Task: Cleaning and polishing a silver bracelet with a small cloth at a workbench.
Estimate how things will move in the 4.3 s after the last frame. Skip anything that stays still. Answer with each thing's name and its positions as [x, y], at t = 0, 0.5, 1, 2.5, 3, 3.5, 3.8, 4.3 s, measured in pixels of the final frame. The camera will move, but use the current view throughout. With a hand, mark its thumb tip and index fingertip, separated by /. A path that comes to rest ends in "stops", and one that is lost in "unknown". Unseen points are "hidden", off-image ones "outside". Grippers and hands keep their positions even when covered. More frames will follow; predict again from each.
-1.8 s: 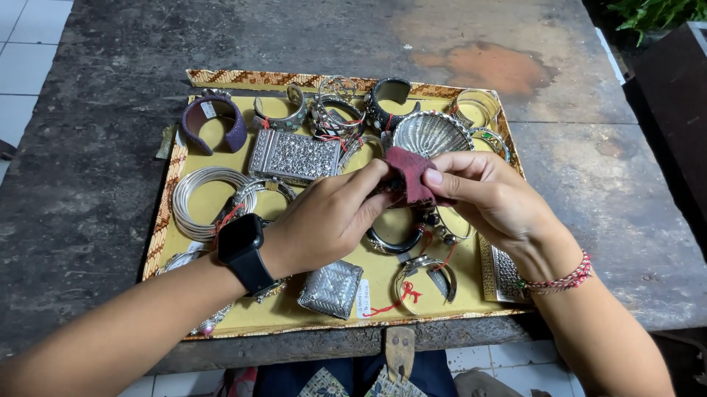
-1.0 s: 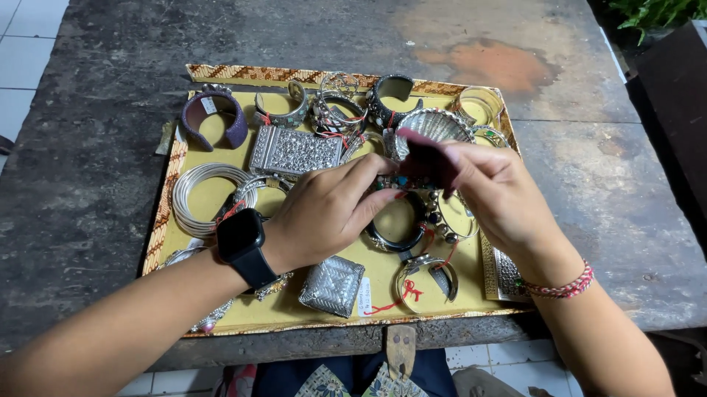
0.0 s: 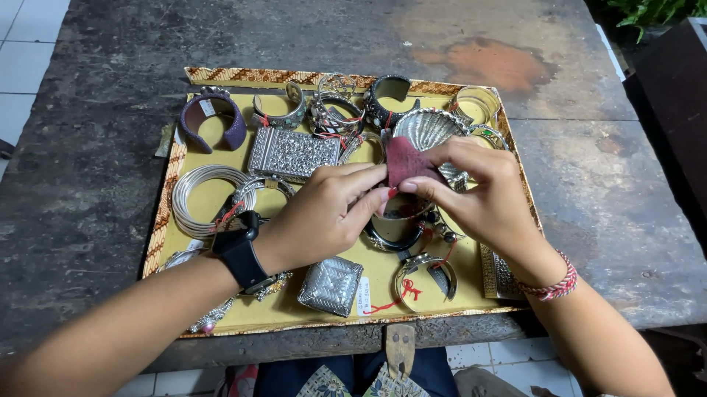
silver bracelet with colored stones: [400, 202] [398, 170] [397, 199] [388, 165] [373, 162] [383, 192] [385, 196] [383, 199]
small maroon polishing cloth: [408, 164] [417, 160] [424, 182] [422, 161] [402, 170] [411, 134] [424, 143] [419, 153]
left hand: [389, 192]/[377, 205] [380, 169]/[389, 186] [380, 183]/[397, 162] [367, 155]/[384, 138] [352, 139]/[373, 137] [376, 167]/[392, 172] [381, 175]/[397, 180] [381, 176]/[394, 188]
right hand: [401, 189]/[415, 171] [430, 154]/[414, 135] [408, 174]/[422, 188] [418, 154]/[407, 160] [393, 140]/[400, 165] [444, 118]/[406, 124] [447, 114]/[415, 114] [442, 126]/[401, 123]

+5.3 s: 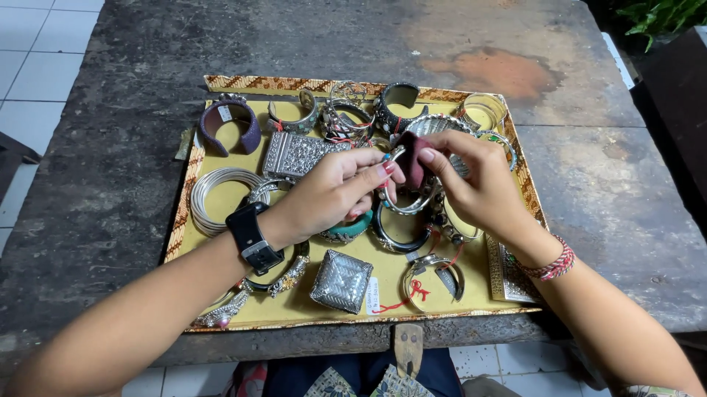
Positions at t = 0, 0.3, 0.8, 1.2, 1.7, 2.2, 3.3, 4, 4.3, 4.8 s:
silver bracelet with colored stones: [407, 182] [399, 202] [400, 192] [399, 182] [399, 192] [400, 198] [396, 194] [394, 197] [391, 183] [394, 186]
small maroon polishing cloth: [414, 160] [411, 176] [415, 172] [414, 165] [414, 169] [410, 173] [401, 169] [401, 162] [404, 153] [402, 155]
left hand: [388, 168]/[403, 176] [385, 175]/[400, 185] [383, 171]/[401, 173] [379, 164]/[399, 169] [380, 170]/[398, 178] [384, 176]/[397, 187] [378, 173]/[387, 185] [373, 177]/[386, 183] [368, 165]/[383, 173] [371, 167]/[388, 173]
right hand: [412, 153]/[405, 153] [403, 177]/[419, 178] [406, 169]/[416, 172] [413, 161]/[412, 166] [411, 165]/[415, 167] [407, 171]/[417, 172] [408, 174]/[416, 171] [412, 172]/[412, 173] [407, 172]/[399, 148] [417, 158]/[405, 150]

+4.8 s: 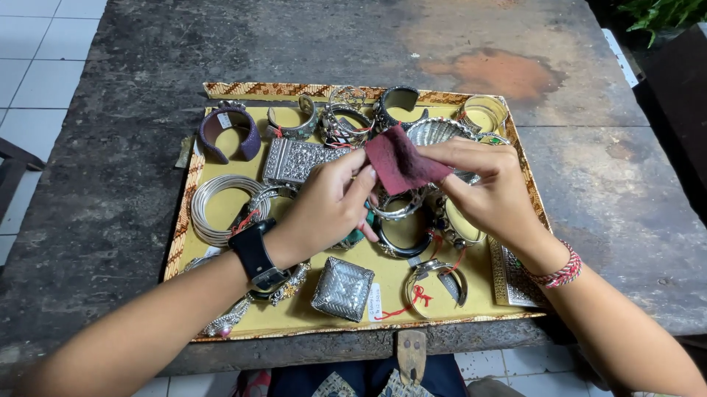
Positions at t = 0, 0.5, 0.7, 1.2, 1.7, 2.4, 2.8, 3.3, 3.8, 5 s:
silver bracelet with colored stones: [395, 192] [385, 169] [388, 172] [395, 184] [398, 194] [387, 179] [392, 194] [392, 198] [392, 203] [390, 190]
small maroon polishing cloth: [402, 161] [411, 174] [405, 177] [407, 180] [410, 186] [404, 179] [411, 188] stops
left hand: [371, 174]/[389, 179] [364, 153]/[378, 168] [367, 154]/[382, 169] [372, 165]/[390, 177] [375, 174]/[394, 183] [362, 161]/[382, 169] [370, 172]/[388, 181] [369, 174]/[389, 184] [369, 179]/[389, 187] [370, 170]/[389, 181]
right hand: [418, 164]/[405, 156] [437, 147]/[415, 148] [413, 167]/[409, 140] [418, 162]/[413, 163] [410, 166]/[413, 182] [415, 169]/[404, 163] [409, 175]/[406, 183] [410, 177]/[409, 188] [406, 183]/[403, 189] [412, 177]/[406, 186]

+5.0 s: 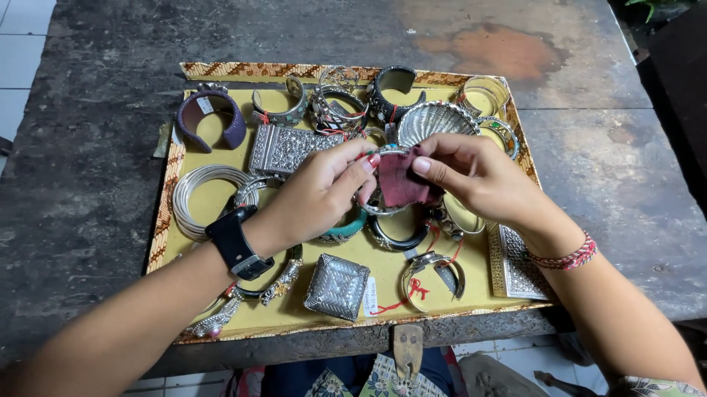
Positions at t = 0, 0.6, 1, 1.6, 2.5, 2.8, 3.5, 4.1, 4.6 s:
silver bracelet with colored stones: [388, 181] [390, 195] [391, 206] [402, 183] [396, 178] [398, 177] [395, 177] [392, 177] [411, 184]
small maroon polishing cloth: [405, 179] [408, 193] [412, 205] [422, 195] [417, 203] [429, 206] [422, 195] [424, 195] [495, 108]
left hand: [367, 159]/[387, 171] [371, 171]/[396, 187] [378, 179]/[403, 194] [387, 186]/[402, 182] [395, 207]/[406, 202] [393, 213]/[401, 208] [400, 205]/[404, 204] [404, 213]/[404, 209] [399, 204]/[402, 190]
right hand: [412, 166]/[405, 175] [414, 180]/[404, 190] [409, 183]/[407, 198] [420, 180]/[412, 183] [414, 201]/[415, 198] [422, 189]/[422, 202] [419, 194]/[410, 195] [420, 174]/[415, 189] [492, 126]/[484, 79]

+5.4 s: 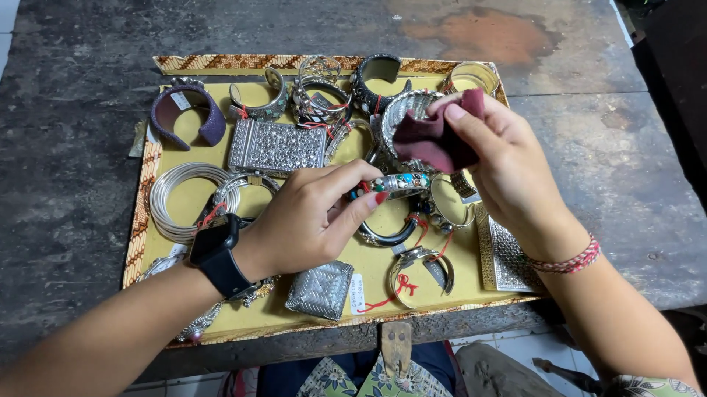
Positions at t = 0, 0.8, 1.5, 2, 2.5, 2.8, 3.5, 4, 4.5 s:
silver bracelet with colored stones: [392, 184] [378, 178] [384, 197] [381, 200] [379, 199] [380, 196] [379, 183] stops
small maroon polishing cloth: [437, 136] [405, 157] [405, 187] [409, 188] [404, 182] [405, 179] [398, 158] [402, 168] [421, 172]
left hand: [376, 199]/[380, 189] [364, 172]/[373, 180] [379, 192]/[390, 195] [378, 193]/[389, 193] [375, 189]/[379, 200] [370, 184]/[379, 194] [360, 169]/[370, 182] [361, 174]/[368, 185] [364, 174]/[369, 188]
right hand: [448, 110]/[433, 112] [433, 140]/[414, 144] [392, 185]/[398, 171] [395, 185]/[398, 175] [398, 181]/[403, 174] [405, 176]/[398, 174] [413, 166]/[392, 150] [409, 168]/[401, 163] [406, 164]/[417, 175]

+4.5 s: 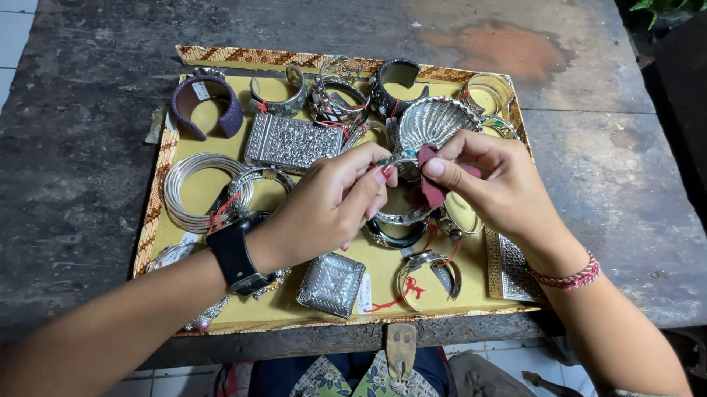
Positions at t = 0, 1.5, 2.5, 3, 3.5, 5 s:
silver bracelet with colored stones: [402, 189] [401, 156] [422, 193] [426, 201] [416, 193] [389, 160]
small maroon polishing cloth: [440, 176] [422, 172] [446, 201] [457, 145] [446, 143] [421, 171]
left hand: [387, 174]/[390, 189] [367, 142]/[379, 164] [402, 199]/[408, 178] [404, 208]/[415, 190] [404, 202]/[408, 181] [373, 150]/[377, 138]
right hand: [426, 168]/[436, 179] [444, 183]/[429, 177] [450, 164]/[450, 207] [501, 115]/[465, 108] [459, 141]/[442, 108] [459, 133]/[428, 133]

